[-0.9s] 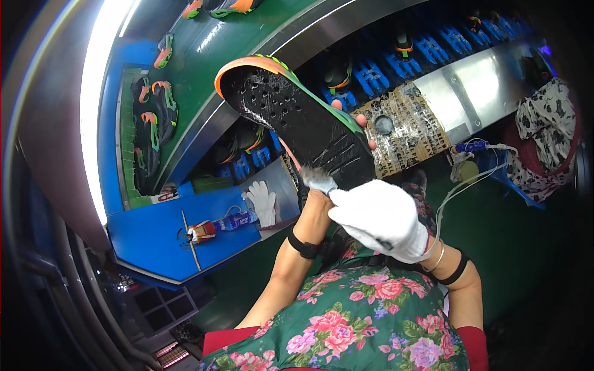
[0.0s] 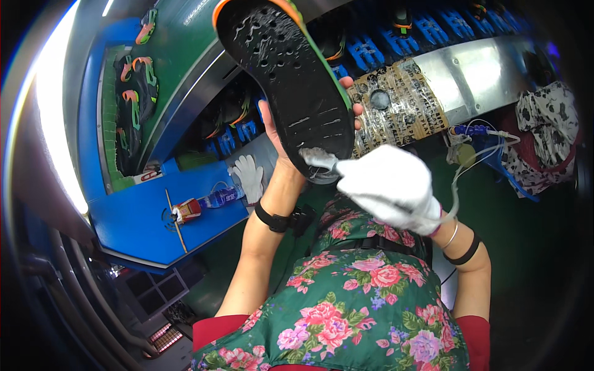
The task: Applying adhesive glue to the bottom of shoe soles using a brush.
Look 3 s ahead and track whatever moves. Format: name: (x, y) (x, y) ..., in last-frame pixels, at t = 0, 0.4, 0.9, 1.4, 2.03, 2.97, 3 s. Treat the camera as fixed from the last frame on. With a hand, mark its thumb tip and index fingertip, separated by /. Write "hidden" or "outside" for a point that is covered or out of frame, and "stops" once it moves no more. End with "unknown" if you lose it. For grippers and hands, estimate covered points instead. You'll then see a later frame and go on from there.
black shoe sole with orange and green trim: (293, 83) (332, 84) (365, 97) (342, 80) (252, 130) hidden hidden
glue brush with feed tube: (329, 162) (330, 166) (330, 190) (329, 186) (379, 145) stops
left hand: (243, 106)/(329, 71) (275, 86)/(339, 80) (310, 89)/(341, 93) (293, 87)/(333, 86) (212, 193)/(301, 132) (203, 34)/(167, 45) (203, 30)/(169, 40)
right hand: (353, 197)/(342, 190) (357, 207)/(339, 198) (360, 223)/(339, 218) (355, 198)/(350, 188) (406, 160)/(408, 150) (401, 150)/(398, 138) (402, 149)/(399, 137)

